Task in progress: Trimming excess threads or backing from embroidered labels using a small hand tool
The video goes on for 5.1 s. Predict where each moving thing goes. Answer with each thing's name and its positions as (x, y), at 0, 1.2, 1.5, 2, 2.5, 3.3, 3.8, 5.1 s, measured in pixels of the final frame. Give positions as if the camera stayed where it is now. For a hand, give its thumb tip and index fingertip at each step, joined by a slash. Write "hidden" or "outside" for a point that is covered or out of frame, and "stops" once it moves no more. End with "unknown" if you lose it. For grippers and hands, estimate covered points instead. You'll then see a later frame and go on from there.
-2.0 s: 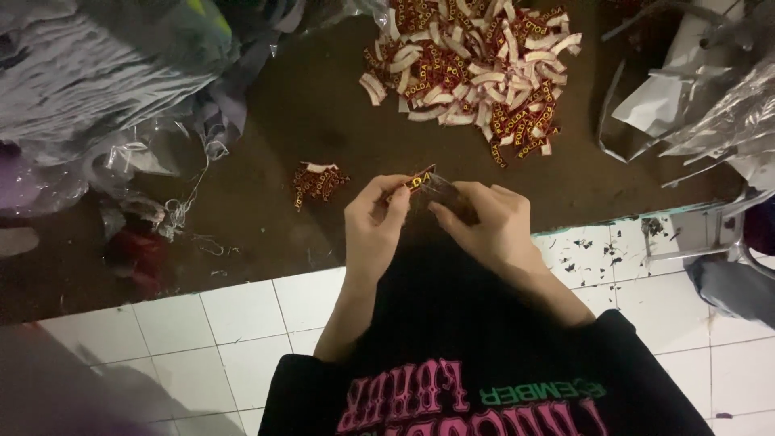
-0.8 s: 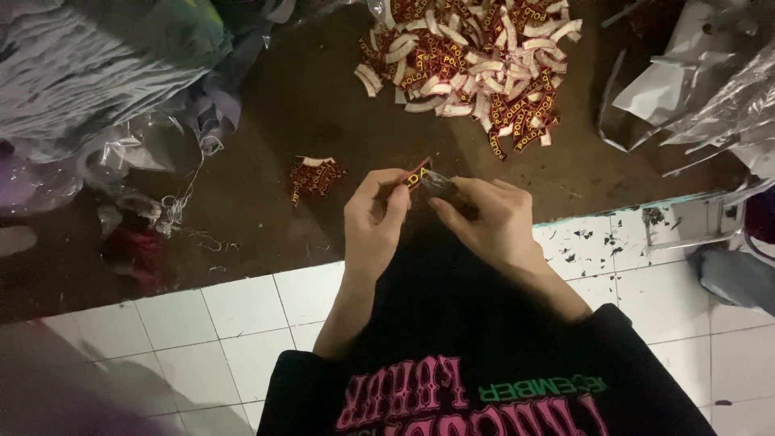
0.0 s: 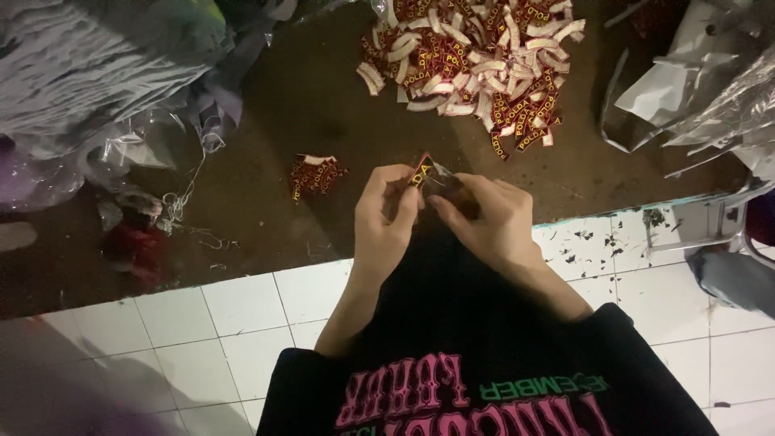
small metal thread snips: (446, 184) (460, 197) (475, 156) (460, 186) (485, 152) (452, 188) (450, 189) (445, 188)
right hand: (433, 200)/(450, 180) (428, 189)/(437, 168) (436, 175)/(444, 193) (435, 176)/(437, 172) (461, 166)/(452, 187) (444, 206)/(450, 188) (437, 207)/(455, 184) (434, 202)/(445, 181)

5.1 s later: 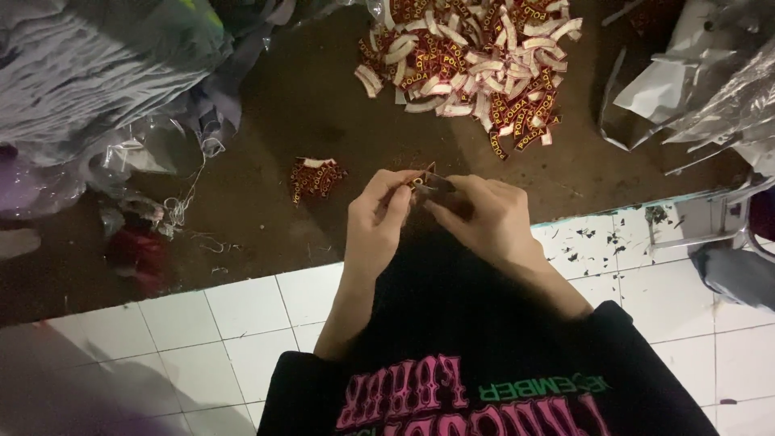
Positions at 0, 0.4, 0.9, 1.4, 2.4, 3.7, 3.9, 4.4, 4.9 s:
maroon embroidered POLDA label: (418, 180) (419, 182) (417, 178) (421, 176) (422, 187) (415, 176) (404, 168) (418, 176) (422, 172)
small metal thread snips: (443, 190) (441, 187) (446, 195) (441, 186) (471, 167) (483, 146) (488, 153) (480, 155) (436, 202)
left hand: (406, 187)/(420, 180) (408, 186)/(423, 180) (415, 190)/(417, 192) (420, 195)/(420, 194) (407, 187)/(414, 190) (390, 185)/(400, 197) (375, 180)/(392, 192) (389, 186)/(398, 191) (409, 187)/(411, 199)
right hand: (432, 204)/(443, 183) (429, 207)/(443, 179) (430, 188)/(427, 179) (432, 182)/(437, 185) (450, 176)/(435, 168) (466, 148)/(450, 139) (476, 158)/(461, 165) (441, 163)/(448, 139) (421, 191)/(423, 193)

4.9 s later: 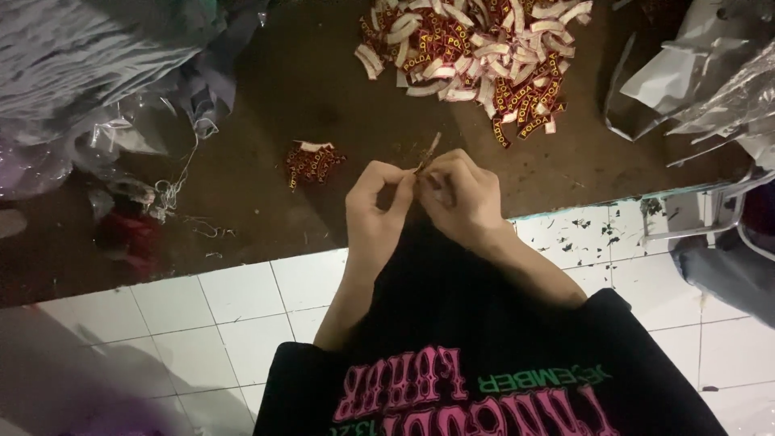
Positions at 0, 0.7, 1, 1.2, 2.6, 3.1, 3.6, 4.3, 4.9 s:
maroon embroidered POLDA label: (427, 157) (339, 127) (334, 146) stops
small metal thread snips: (441, 189) (542, 137) (519, 103) hidden (520, 146) (466, 185) (461, 186) (455, 184) (450, 189)
maroon embroidered POLDA label: hidden hidden hidden hidden (453, 174) (452, 164) (449, 164) (445, 162) (438, 161)
left hand: (414, 173)/(416, 185) (325, 148)/(315, 145) (345, 165)/(334, 158) (375, 171)/(370, 163) (432, 186)/(438, 187) (426, 179)/(436, 184) (420, 181)/(431, 184) (418, 180)/(428, 181) (432, 187)/(432, 186)
right hand: (425, 177)/(428, 179) (531, 137)/(530, 143) (506, 107)/(519, 104) (492, 107)/(515, 95) (478, 158)/(477, 161) (454, 196)/(473, 173) (455, 208)/(461, 179) (447, 202)/(461, 175) (436, 189)/(442, 171)

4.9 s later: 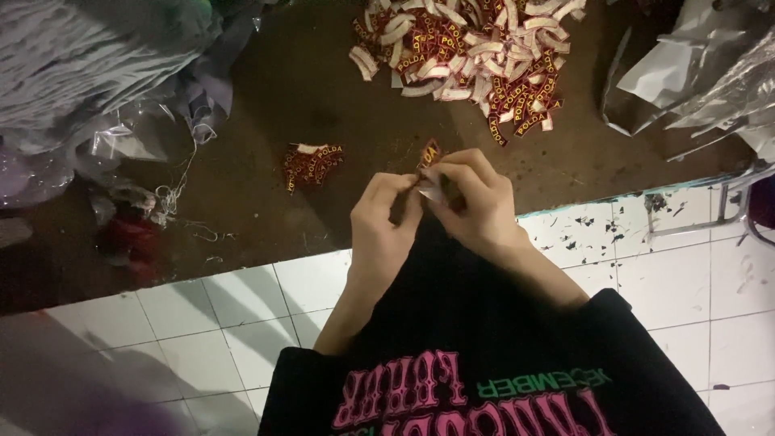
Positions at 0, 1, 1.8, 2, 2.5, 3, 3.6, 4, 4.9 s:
small metal thread snips: (440, 190) (436, 182) (430, 181) (428, 182) (424, 171) (459, 160) (435, 191) (429, 190) (421, 194)
maroon embroidered POLDA label: (426, 162) (416, 157) (411, 163) (416, 154) (417, 159) (423, 165) (419, 169) (394, 149) (409, 170)
left hand: (420, 188)/(420, 187) (395, 178)/(398, 172) (401, 181)/(409, 180) (405, 181)/(412, 176) (409, 182)/(414, 176) (408, 189)/(414, 174) (415, 184)/(419, 184) (379, 169)/(387, 164) (390, 201)/(406, 188)
right hand: (425, 190)/(430, 172) (428, 201)/(441, 173) (425, 187)/(416, 175) (421, 186)/(429, 164) (419, 187)/(430, 161) (462, 162)/(444, 146) (429, 178)/(429, 182) (426, 205)/(435, 181) (414, 218)/(423, 187)

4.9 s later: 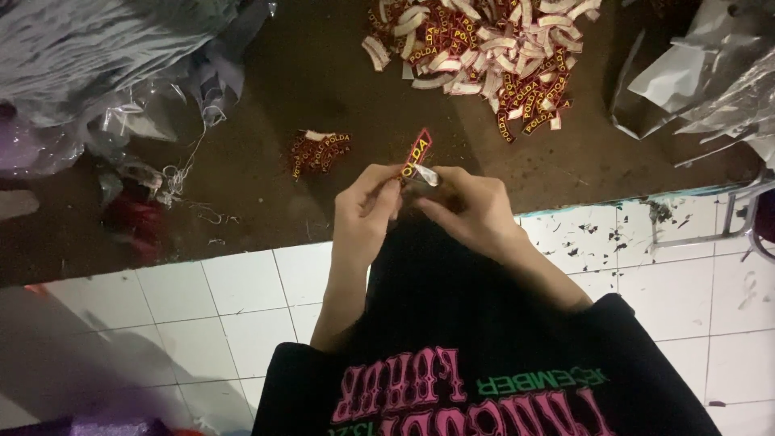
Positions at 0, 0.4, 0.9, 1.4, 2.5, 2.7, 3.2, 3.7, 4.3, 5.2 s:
small metal thread snips: (426, 180) (429, 182) (430, 179) (437, 171) (449, 166) (444, 172) (439, 173) (435, 174) (432, 174) (440, 169)
left hand: (395, 184)/(411, 172) (400, 179)/(406, 176) (401, 176)/(409, 174) (395, 165)/(405, 155) (402, 164)/(411, 156) (402, 164)/(413, 157) (404, 168)/(413, 168) (400, 168)/(409, 169) (399, 164)/(412, 169) (403, 164)/(409, 160)
right hand: (417, 205)/(428, 174) (423, 193)/(425, 168) (430, 197)/(430, 171) (435, 188)/(439, 160) (433, 184)/(453, 159) (436, 188)/(452, 165) (430, 188)/(439, 166) (432, 184)/(432, 170) (432, 186)/(434, 168) (437, 184)/(442, 164)

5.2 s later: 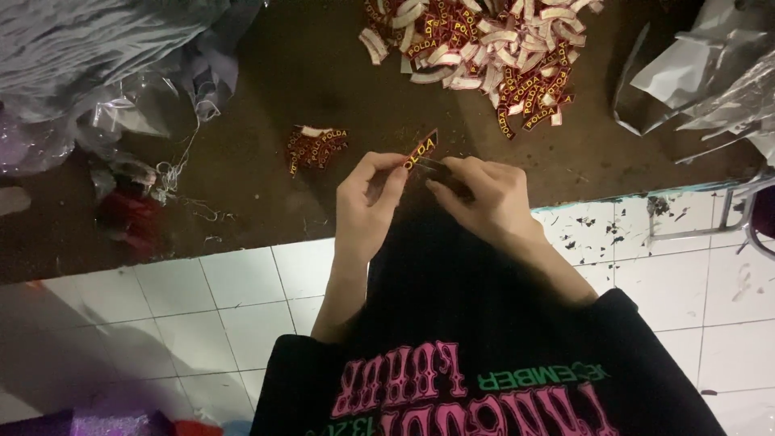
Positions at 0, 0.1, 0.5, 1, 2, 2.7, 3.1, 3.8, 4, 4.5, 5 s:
small metal thread snips: (440, 171) (437, 171) (438, 173) (432, 176) (436, 176) (440, 168) (442, 168) (444, 169) (447, 162) (462, 193) (450, 179)
maroon embroidered POLDA label: (419, 153) (418, 149) (418, 151) (415, 155) (421, 156) (416, 157) (421, 161) (426, 153) (424, 155) (401, 149) (425, 162)
left hand: (403, 167)/(409, 162) (402, 169)/(408, 164) (401, 173)/(406, 169) (402, 175)/(408, 173) (399, 170)/(407, 171) (400, 168)/(411, 159) (402, 171)/(412, 161) (422, 171)/(425, 165) (424, 173)/(424, 168) (386, 156)/(391, 158) (416, 168)/(420, 167)
right hand: (437, 186)/(442, 165) (432, 186)/(441, 164) (431, 188)/(441, 168) (425, 193)/(428, 177) (431, 189)/(435, 173) (434, 183)/(444, 161) (449, 167)/(435, 160) (437, 166)/(437, 159) (437, 164)/(440, 160) (437, 197)/(440, 198) (429, 171)/(437, 155)

